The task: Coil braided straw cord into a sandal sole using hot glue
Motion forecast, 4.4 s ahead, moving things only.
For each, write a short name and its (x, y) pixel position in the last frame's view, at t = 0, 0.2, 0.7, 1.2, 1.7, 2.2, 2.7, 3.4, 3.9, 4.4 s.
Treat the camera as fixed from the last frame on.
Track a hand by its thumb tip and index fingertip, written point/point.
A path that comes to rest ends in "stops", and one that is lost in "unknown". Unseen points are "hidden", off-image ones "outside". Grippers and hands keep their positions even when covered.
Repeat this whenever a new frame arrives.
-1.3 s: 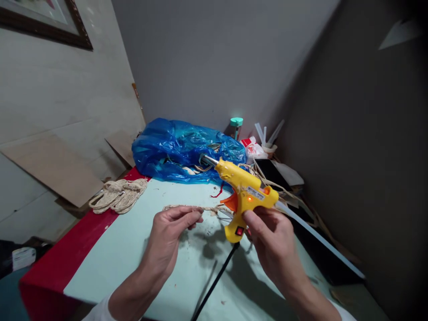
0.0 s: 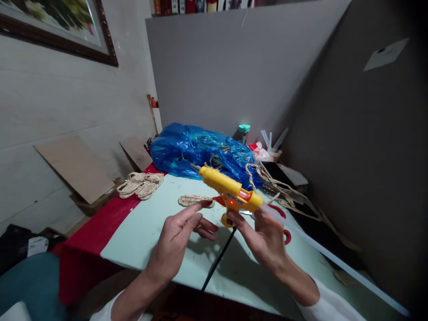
yellow hot glue gun: (229, 191) (211, 198) (196, 209) (195, 213) (184, 211) (191, 212) (200, 214) (201, 212) (203, 217) (205, 218)
left hand: (203, 209)/(214, 204) (209, 206)/(208, 198) (185, 205)/(187, 221) (172, 207)/(170, 206) (160, 194)/(171, 211) (194, 214)/(201, 205) (202, 224)/(208, 206) (206, 221)/(210, 200) (205, 222)/(209, 209) (210, 229)/(210, 209)
right hand: (231, 211)/(231, 206) (214, 219)/(218, 215) (197, 237)/(204, 237) (200, 236)/(204, 232) (198, 222)/(199, 222) (205, 214)/(209, 208) (206, 208)/(215, 211) (211, 194)/(217, 205) (233, 199)/(232, 203) (226, 209)/(218, 200)

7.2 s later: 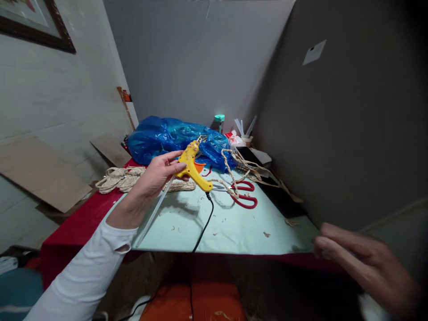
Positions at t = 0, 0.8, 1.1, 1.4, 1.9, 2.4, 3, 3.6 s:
yellow hot glue gun: (189, 162) (190, 165) (189, 165) (186, 166) (192, 172) (196, 173) (201, 159) (230, 158)
left hand: (189, 165)/(190, 152) (191, 168)/(191, 156) (190, 168)/(191, 156) (188, 168)/(189, 157) (190, 173)/(193, 158) (196, 176)/(196, 157) (202, 156)/(196, 145) (196, 152)/(196, 147)
right hand: (317, 238)/(328, 263) (253, 230)/(252, 240) (229, 222)/(224, 232) (282, 249)/(295, 265) unknown

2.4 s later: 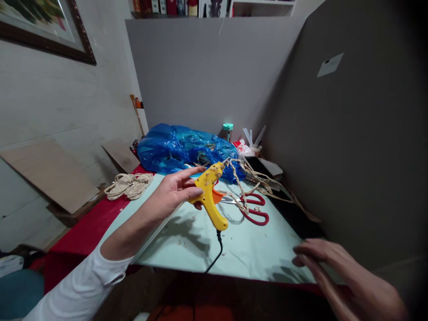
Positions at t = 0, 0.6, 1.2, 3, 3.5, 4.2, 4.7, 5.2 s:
yellow hot glue gun: (207, 186) (211, 170) (243, 172) (243, 176) (241, 179) (241, 181) (241, 181) (240, 177)
left hand: (207, 190)/(206, 169) (213, 169)/(206, 156) (207, 165)/(207, 158) (151, 233)/(158, 243) (136, 230)/(129, 217) (129, 202)/(134, 215) (153, 225)/(146, 246) (200, 201)/(199, 190)
right hand: (298, 256)/(291, 246) (211, 183)/(213, 175) (236, 185)/(227, 183) (238, 185)/(230, 187) (236, 190)/(228, 189) unknown

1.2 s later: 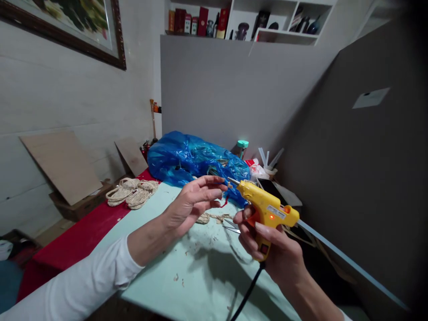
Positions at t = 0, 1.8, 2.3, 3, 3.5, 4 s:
yellow hot glue gun: (267, 209) (265, 212) (262, 214) (261, 216) (261, 216) (259, 209)
left hand: (224, 191)/(224, 181) (148, 273)/(154, 291) (130, 266)/(125, 246) (129, 229)/(131, 247) (152, 262)/(138, 294) (205, 224)/(205, 210)

